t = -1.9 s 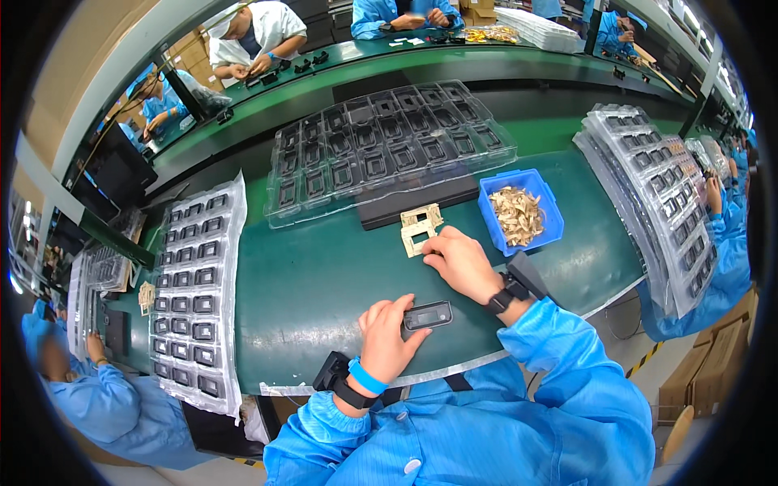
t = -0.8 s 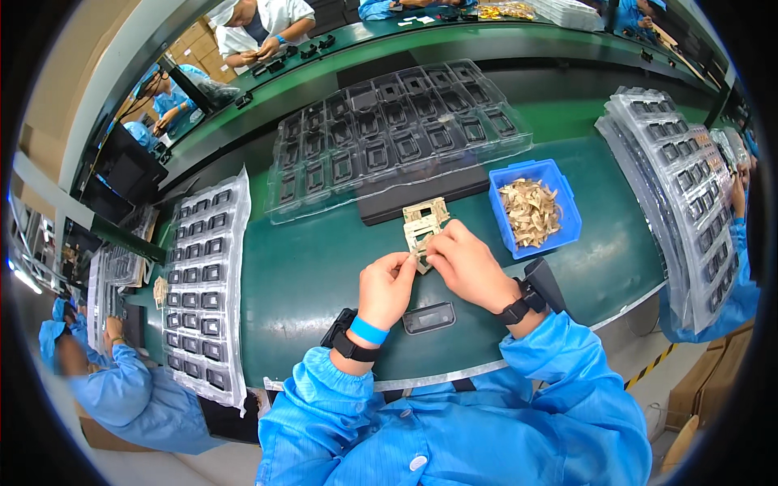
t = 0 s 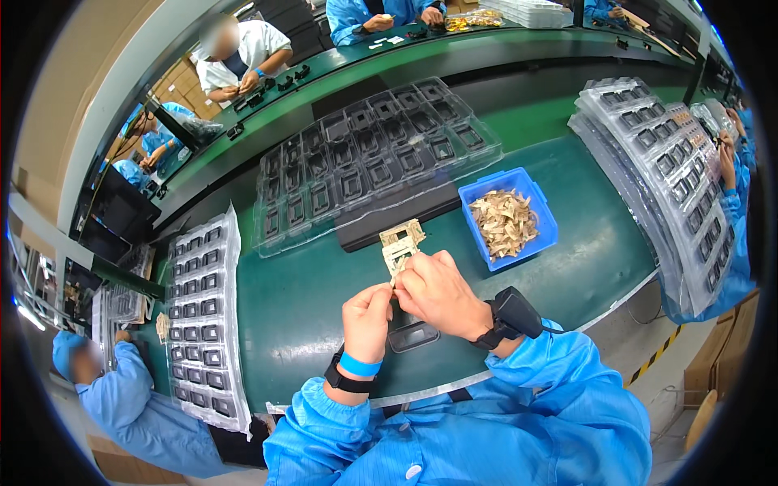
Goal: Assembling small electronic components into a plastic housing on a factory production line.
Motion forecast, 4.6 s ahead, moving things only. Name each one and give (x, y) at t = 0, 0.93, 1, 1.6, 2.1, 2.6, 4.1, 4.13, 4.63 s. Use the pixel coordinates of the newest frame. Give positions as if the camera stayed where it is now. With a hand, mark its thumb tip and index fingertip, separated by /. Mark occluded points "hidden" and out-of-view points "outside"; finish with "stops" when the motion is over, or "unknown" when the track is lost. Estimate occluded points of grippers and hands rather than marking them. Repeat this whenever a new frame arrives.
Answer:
black adhesive frame with tan backing: (399, 272) (448, 274) (453, 274) (492, 241) (474, 260) hidden (421, 335) stops
left hand: (388, 290)/(401, 292) (422, 285)/(439, 289) (429, 285)/(442, 283) (490, 268)/(490, 266) (491, 256)/(492, 255) (491, 247)/(485, 258) (412, 362)/(399, 340) (412, 362)/(400, 341) (414, 364)/(406, 351)
right hand: (400, 297)/(404, 289) (481, 260)/(472, 264) (479, 264)/(470, 267) (501, 277)/(504, 262) (542, 253)/(544, 246) (529, 270)/(533, 261) (434, 333)/(441, 335) stops

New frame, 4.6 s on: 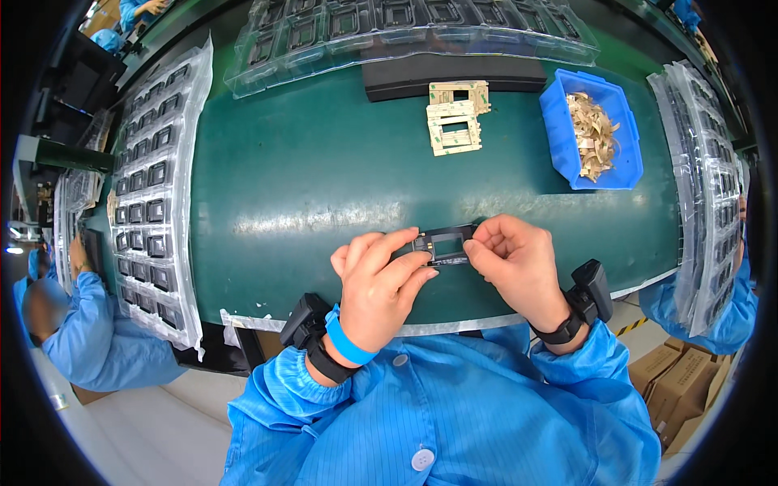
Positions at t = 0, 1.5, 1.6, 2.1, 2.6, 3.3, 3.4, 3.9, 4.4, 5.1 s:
black plastic housing: (442, 248) (442, 248) (443, 247) (455, 255) (456, 258) (459, 256) (457, 255) (439, 259) stops
black adhesive frame with tan backing: (447, 244) (445, 243) (445, 242) (456, 249) (456, 251) (458, 250) (457, 249) (442, 259) (444, 260) hidden
left hand: (428, 279)/(424, 261) (423, 276)/(420, 258) (427, 277)/(418, 255) (433, 244)/(433, 219) (441, 235)/(444, 218) (446, 231)/(450, 221) (450, 233)/(450, 221) (423, 290)/(438, 277) (427, 291)/(440, 279) (428, 292)/(444, 276)
right hand: (469, 246)/(473, 247) (467, 248)/(474, 245) (468, 248)/(472, 242) (485, 240)/(481, 224) (476, 239)/(476, 227) (475, 230)/(479, 233) (476, 231)/(482, 235) (485, 264)/(483, 256) (479, 272)/(460, 254) (439, 253)/(431, 245)

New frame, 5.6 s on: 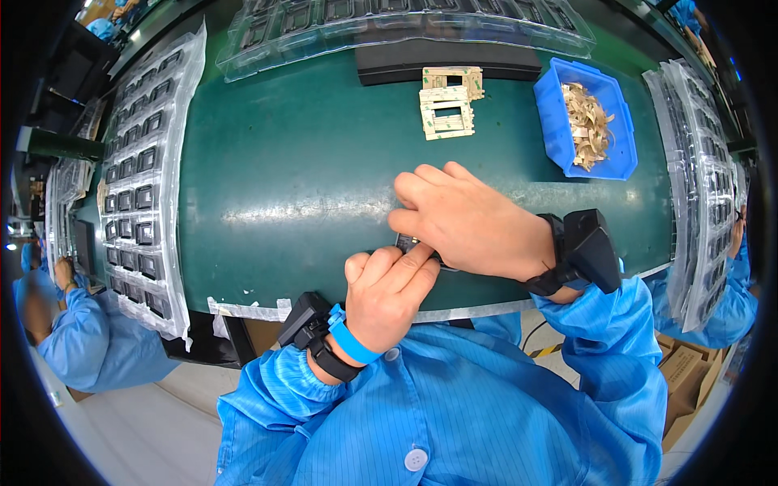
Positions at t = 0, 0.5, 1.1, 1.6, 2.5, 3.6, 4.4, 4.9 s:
black plastic housing: (428, 248) (431, 248) (430, 247) (429, 249) (438, 248) (457, 246) (454, 249) (465, 255)
black adhesive frame with tan backing: hidden hidden (435, 247) (433, 250) (442, 248) (459, 244) (451, 251) (462, 257)
tan backing paper strip: hidden hidden (432, 238) (600, 124) hidden hidden hidden hidden
left hand: (418, 278)/(434, 264) (419, 278)/(431, 267) (416, 280)/(430, 268) (417, 277)/(427, 268) (439, 273)/(415, 212) (443, 249)/(436, 239) (445, 282)/(439, 245) (456, 287)/(447, 258)
right hand: (423, 240)/(419, 234) (431, 239)/(427, 231) (465, 237)/(463, 234) (613, 134)/(612, 121) (480, 268)/(465, 243) (480, 252)/(488, 255) (468, 264)/(470, 246) (476, 244)/(494, 240)

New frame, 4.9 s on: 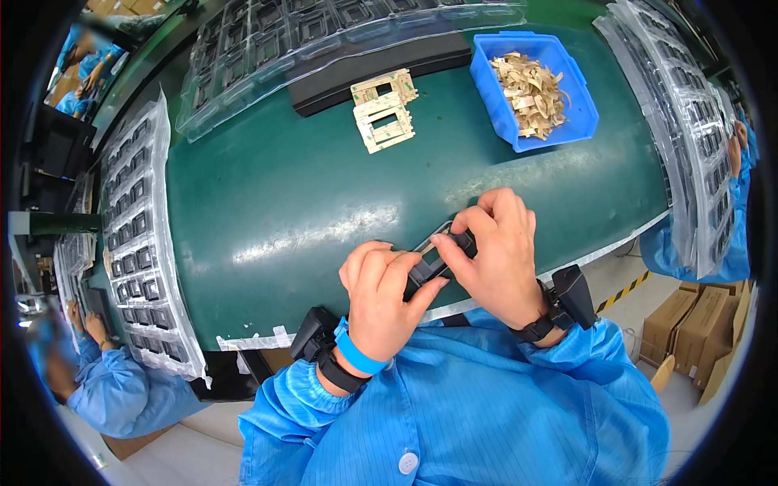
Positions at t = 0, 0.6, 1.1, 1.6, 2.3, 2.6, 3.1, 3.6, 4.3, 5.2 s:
black plastic housing: (436, 254) (431, 261) (437, 252) (427, 250) (422, 252) (423, 251) (427, 249) (430, 247) (424, 12) hidden
black adhesive frame with tan backing: (434, 256) (428, 263) (433, 254) (424, 252) (418, 253) (418, 253) (423, 250) hidden hidden hidden
tan backing paper strip: (434, 239) (432, 245) (495, 176) (547, 101) hidden hidden hidden hidden hidden hidden
left hand: (437, 287)/(419, 261) (435, 288)/(418, 262) (434, 285)/(398, 232) (416, 278)/(382, 221) (419, 278)/(381, 217) (416, 279)/(382, 218) (417, 278)/(381, 219) (421, 248)/(412, 235) (414, 232)/(405, 216) (442, 253)/(436, 238)
right hand: (444, 241)/(462, 234) (453, 240)/(457, 235) (522, 171)/(533, 167) (559, 120)/(557, 100) (441, 265)/(416, 250) (445, 264)/(420, 255) (464, 247)/(450, 234) (446, 236)/(445, 230) (450, 4)/(461, 9) outside

